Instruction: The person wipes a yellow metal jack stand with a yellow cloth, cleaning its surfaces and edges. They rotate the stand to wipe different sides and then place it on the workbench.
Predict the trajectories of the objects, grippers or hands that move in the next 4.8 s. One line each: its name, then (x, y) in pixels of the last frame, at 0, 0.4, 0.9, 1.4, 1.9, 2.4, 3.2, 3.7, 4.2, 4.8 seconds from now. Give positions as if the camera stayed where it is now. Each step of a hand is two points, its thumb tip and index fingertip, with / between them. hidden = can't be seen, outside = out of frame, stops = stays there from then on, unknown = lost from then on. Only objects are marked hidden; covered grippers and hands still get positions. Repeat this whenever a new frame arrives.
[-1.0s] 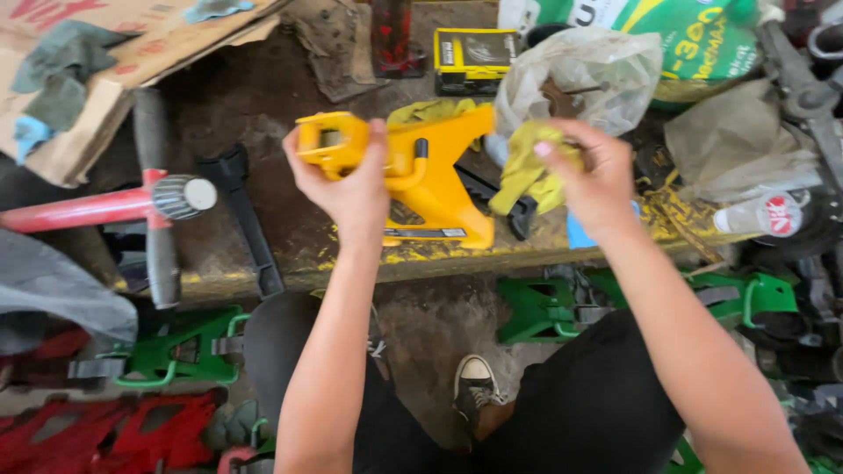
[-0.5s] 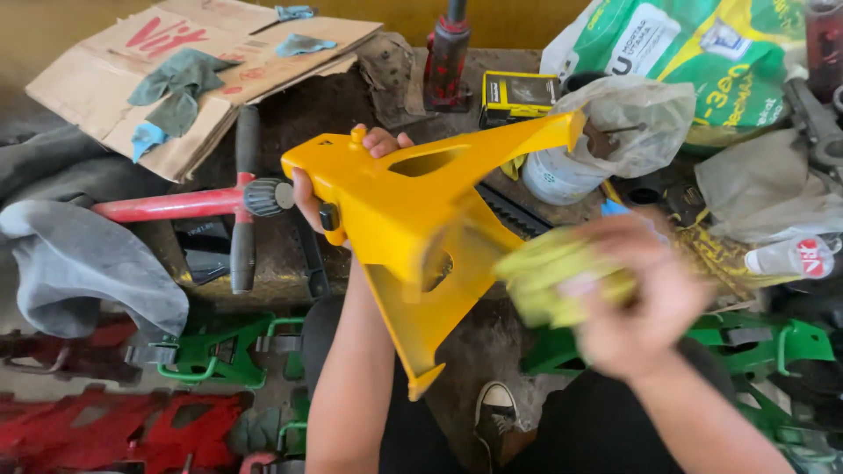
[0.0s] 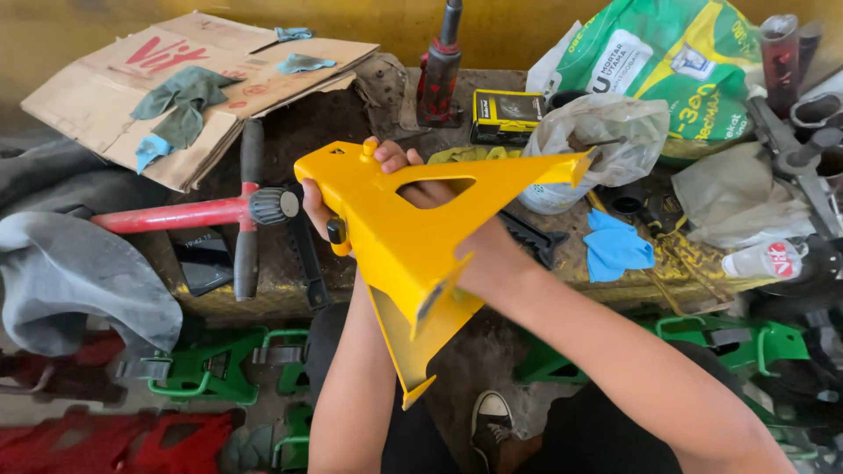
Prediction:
yellow metal jack stand: (402, 230) (382, 225) (392, 215) (399, 215) (404, 207) (416, 193) (408, 197) (401, 212) (380, 221) (381, 227)
yellow cloth: (483, 244) (432, 222) (444, 241) (454, 259) (485, 265) (507, 161) (486, 177) hidden hidden (357, 295)
left hand: (300, 184)/(368, 146) (272, 197)/(338, 152) (287, 190)/(358, 152) (294, 186)/(360, 153) (301, 180)/(365, 155) (324, 182)/(376, 161) (307, 183)/(364, 156) (305, 189)/(370, 148) (286, 188)/(349, 139) (287, 191)/(348, 137)
right hand: (406, 242)/(387, 200) (465, 286)/(423, 248) (433, 265)/(393, 233) (482, 266)/(456, 247) (505, 284)/(478, 261) (530, 170)/(511, 142) (510, 172)/(492, 150) (406, 231)/(386, 180) (396, 291)/(377, 273) (371, 297)/(353, 262)

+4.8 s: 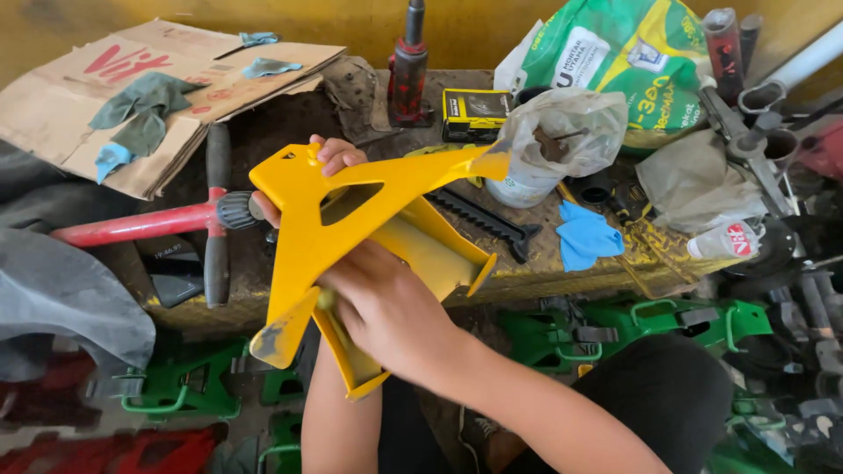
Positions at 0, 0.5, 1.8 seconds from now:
yellow cloth: (325, 299) (421, 283) (345, 219)
left hand: (250, 197)/(310, 141) (238, 205)/(306, 148) (234, 209)/(294, 154)
right hand: (340, 300)/(320, 266) (441, 289)/(433, 260) (312, 233)/(320, 183)

